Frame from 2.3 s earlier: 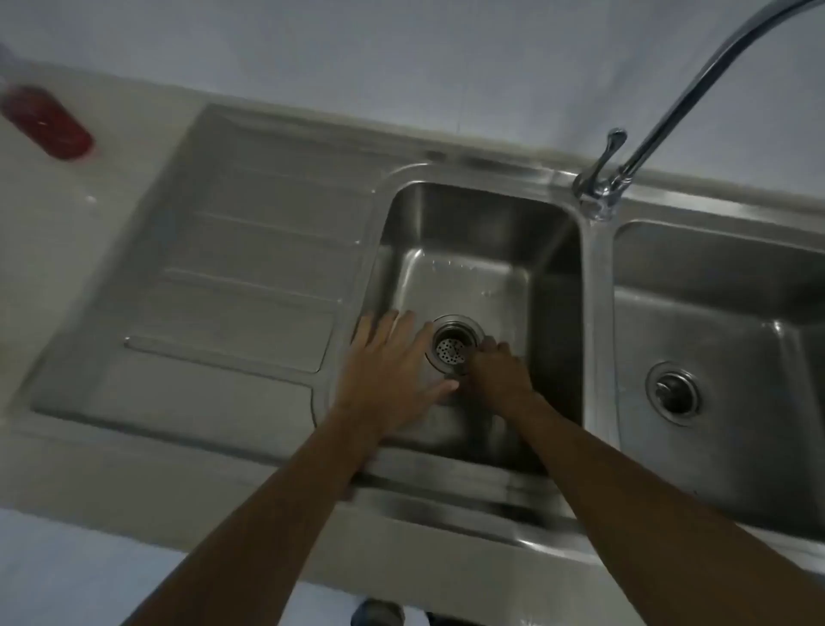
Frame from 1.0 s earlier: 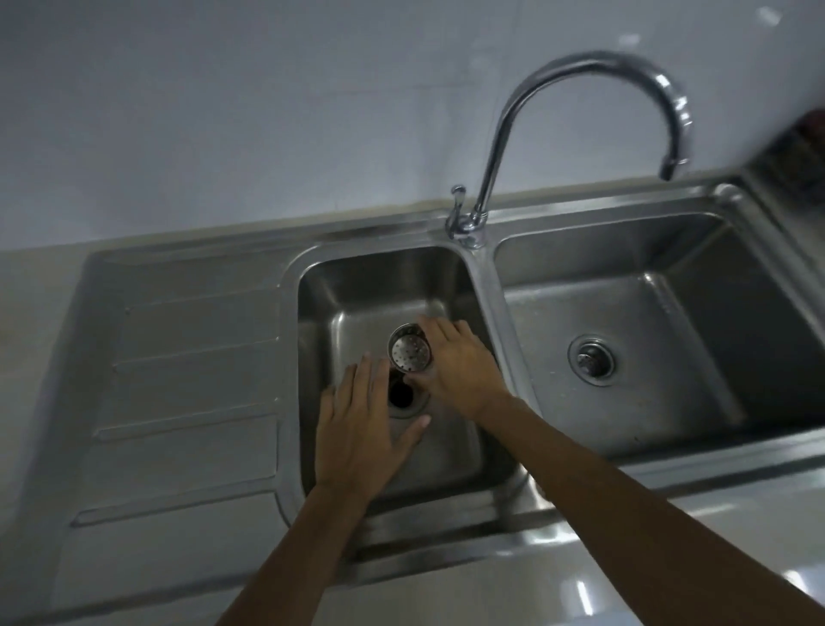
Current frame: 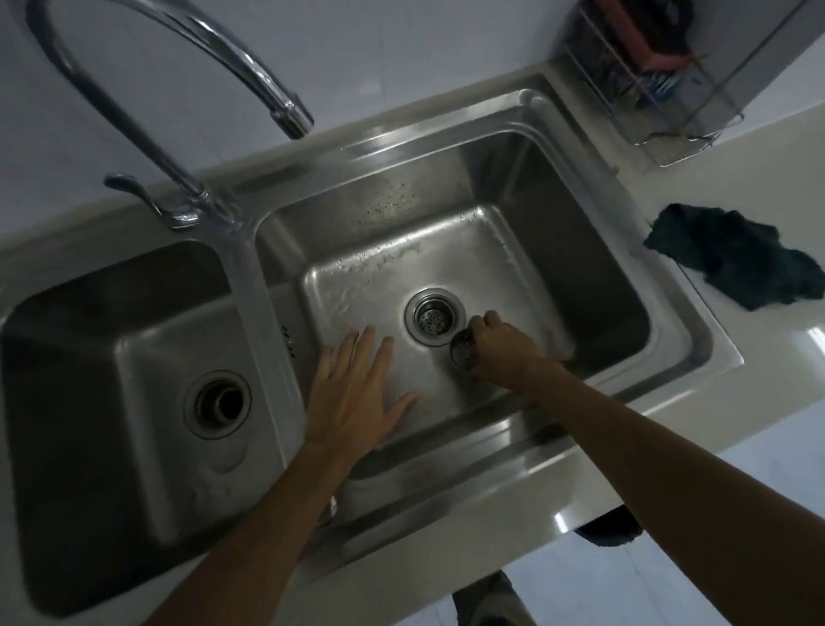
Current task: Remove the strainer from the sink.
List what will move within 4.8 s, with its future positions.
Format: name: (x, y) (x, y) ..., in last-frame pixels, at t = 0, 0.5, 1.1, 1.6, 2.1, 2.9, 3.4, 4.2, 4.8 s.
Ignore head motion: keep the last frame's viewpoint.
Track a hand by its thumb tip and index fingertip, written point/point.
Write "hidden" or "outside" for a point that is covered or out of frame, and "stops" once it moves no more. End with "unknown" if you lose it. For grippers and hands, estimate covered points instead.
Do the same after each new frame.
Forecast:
perforated metal sink strainer: (434, 318) (434, 318) (434, 318) (428, 315) (415, 317) (398, 363) (408, 359) stops
left hand: (418, 386)/(384, 336) (413, 391)/(381, 342) (424, 370)/(386, 328) (427, 367)/(389, 326) (417, 376)/(380, 331) (405, 385)/(367, 342) (421, 354)/(377, 312) (702, 212)/(656, 147) (692, 227)/(644, 165)
right hand: (468, 367)/(478, 331) (474, 359)/(475, 323) (426, 336)/(435, 318) (426, 336)/(433, 320) (412, 344)/(409, 315) (405, 383)/(402, 340) (423, 350)/(421, 306) (696, 162)/(728, 116) (714, 126)/(709, 122)

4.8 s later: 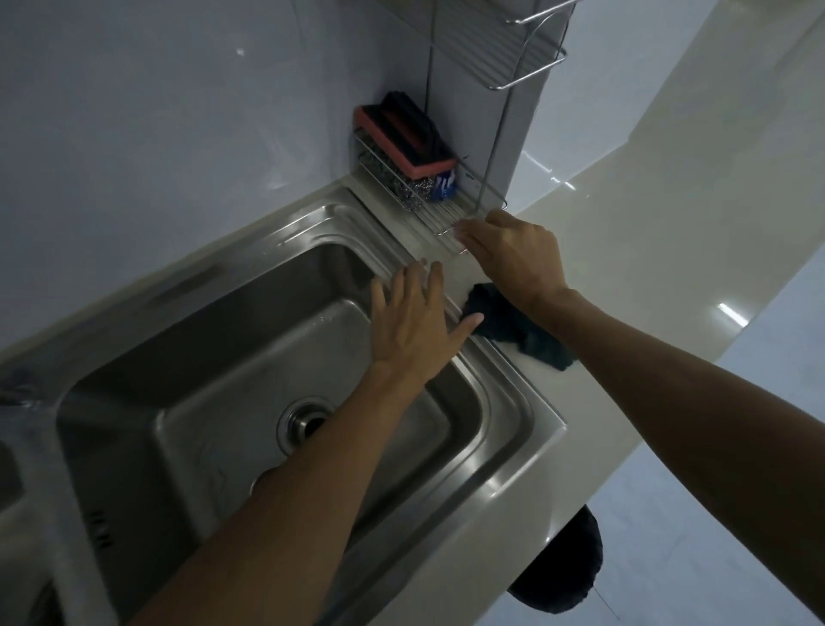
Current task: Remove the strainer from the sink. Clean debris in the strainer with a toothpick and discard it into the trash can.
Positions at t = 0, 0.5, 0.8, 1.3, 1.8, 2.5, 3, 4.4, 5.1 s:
perforated metal sink strainer: (263, 484) (263, 484) (263, 484) (271, 481) (357, 442) (660, 566) (550, 565) (537, 547) (543, 551)
thin red pick: hidden hidden (268, 421) (277, 458) (414, 410) (728, 601) (575, 590) (562, 565) (563, 562)
left hand: (477, 312)/(429, 262) (331, 379)/(283, 330) (278, 476)/(244, 425) (284, 506)/(263, 459) (373, 468)/(342, 401) (672, 591)/(646, 528) (551, 587)/(548, 540) (544, 565)/(529, 533) (550, 573)/(538, 535)
right hand: (461, 228)/(465, 220) (320, 297)/(324, 283) (260, 416)/(265, 405) (277, 448)/(290, 442) (413, 410)/(407, 406) (712, 601)/(719, 604) (565, 582)/(563, 577) (550, 555)/(548, 553) (551, 555)/(548, 554)

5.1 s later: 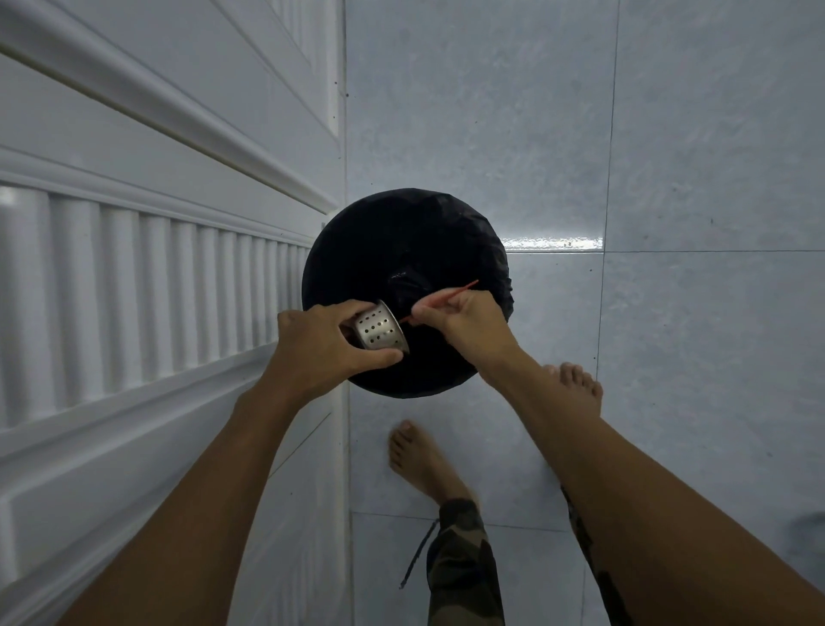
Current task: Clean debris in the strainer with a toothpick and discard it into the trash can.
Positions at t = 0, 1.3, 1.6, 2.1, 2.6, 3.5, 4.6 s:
perforated metal sink strainer: (379, 329) (390, 322) (385, 318) (376, 317) (380, 324) (382, 328) (386, 313)
thin red pick: (440, 299) (454, 303) (451, 297) (443, 305) (442, 298) (437, 307) (469, 307)
left hand: (402, 352)/(379, 306) (413, 338)/(382, 327) (407, 330)/(377, 314) (400, 343)/(375, 287) (403, 342)/(376, 299) (406, 341)/(377, 313) (421, 338)/(363, 294)
right hand: (416, 310)/(414, 313) (424, 310)/(423, 310) (430, 300)/(429, 299) (411, 317)/(407, 319) (417, 304)/(416, 303) (412, 315)/(412, 313) (443, 307)/(442, 303)

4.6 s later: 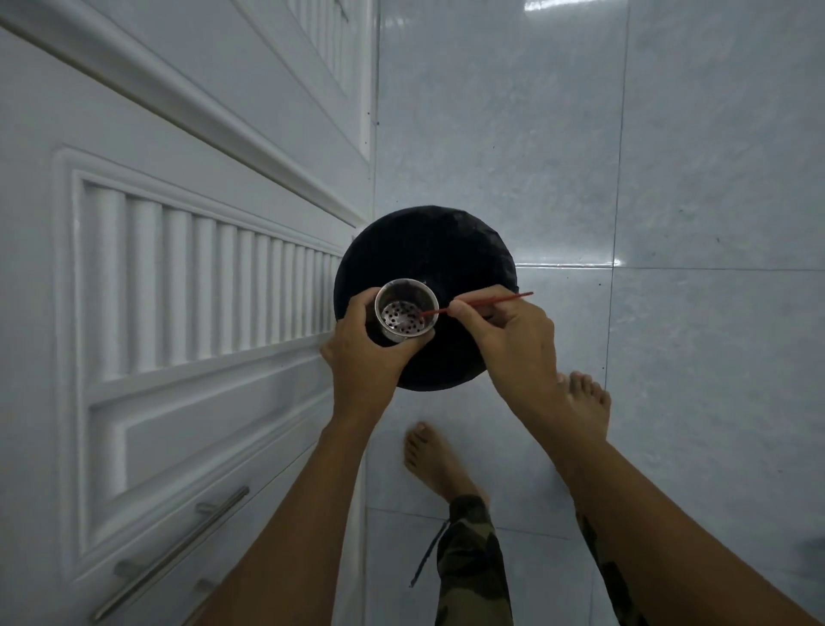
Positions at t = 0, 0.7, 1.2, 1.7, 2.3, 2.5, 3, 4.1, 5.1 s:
perforated metal sink strainer: hidden hidden hidden outside outside outside hidden (449, 308) (414, 313)
perforated metal sink strainer: (406, 310) hidden hidden outside outside outside outside hidden hidden
thin red pick: (477, 303) hidden hidden outside outside outside hidden (482, 311) (450, 315)

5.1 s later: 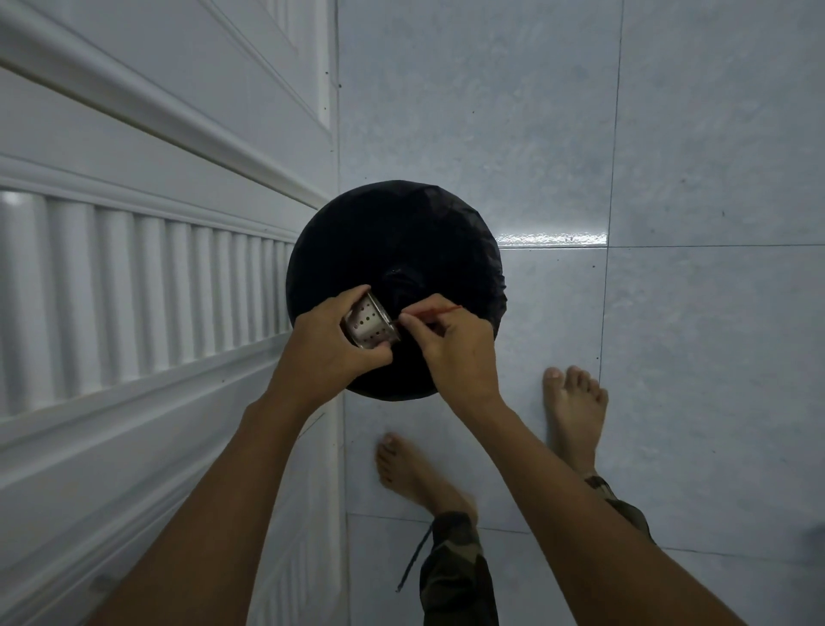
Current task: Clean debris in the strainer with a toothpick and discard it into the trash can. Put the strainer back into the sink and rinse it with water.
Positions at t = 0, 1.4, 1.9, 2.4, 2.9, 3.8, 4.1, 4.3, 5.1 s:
perforated metal sink strainer: (370, 323) (367, 331) (369, 323) (378, 324) hidden hidden hidden outside outside
thin red pick: (423, 315) (432, 307) (446, 296) (466, 297) outside hidden hidden hidden hidden
left hand: (390, 347)/(368, 286) (379, 346)/(362, 306) (387, 342)/(358, 294) (404, 348)/(362, 294) (335, 141)/outside unknown
right hand: (406, 314)/(404, 312) (404, 318)/(400, 316) (433, 293)/(432, 292) (449, 293)/(450, 293) outside unknown

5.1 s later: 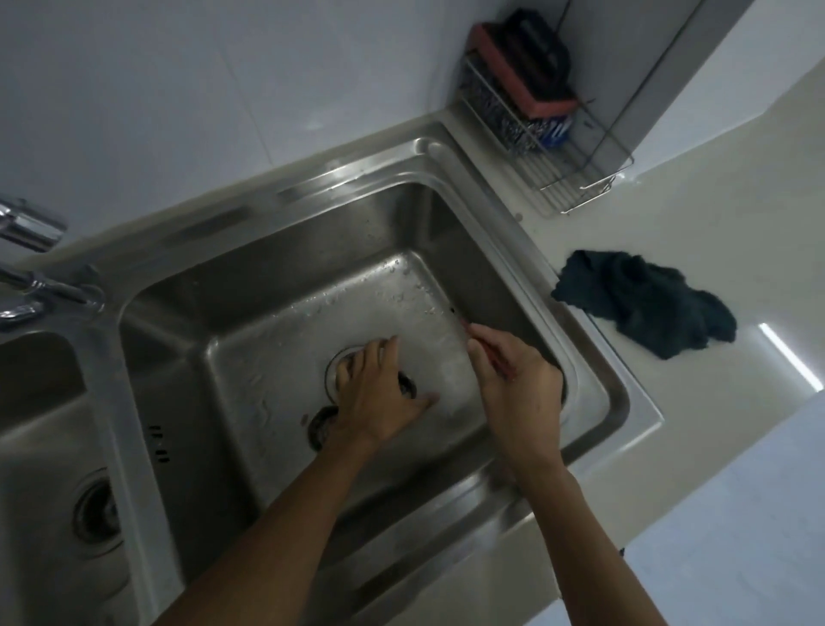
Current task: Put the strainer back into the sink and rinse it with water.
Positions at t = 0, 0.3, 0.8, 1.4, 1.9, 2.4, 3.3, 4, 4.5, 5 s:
perforated metal sink strainer: (404, 388) (404, 388) (404, 388) (404, 388) (404, 388) (404, 388) (404, 388) (384, 386) (349, 369) (340, 369)
thin red pick: (483, 342) (563, 218) hidden hidden hidden hidden hidden hidden hidden hidden
left hand: (441, 392)/(393, 333) (515, 308)/(455, 241) (595, 260)/(527, 207) (567, 264)/(496, 203) (204, 385)/(103, 326) (17, 345)/outside (32, 374)/outside (240, 432)/(199, 384) (231, 427)/(194, 389) (229, 428)/(194, 392)
right hand: (475, 342)/(474, 322) (558, 224)/(563, 193) (563, 191)/(578, 176) (548, 197)/(584, 146) (205, 341)/(229, 285) (61, 300)/(34, 305) (96, 321)/(76, 331) (385, 414)/(390, 367) (345, 400)/(355, 345) (325, 396)/(348, 343)

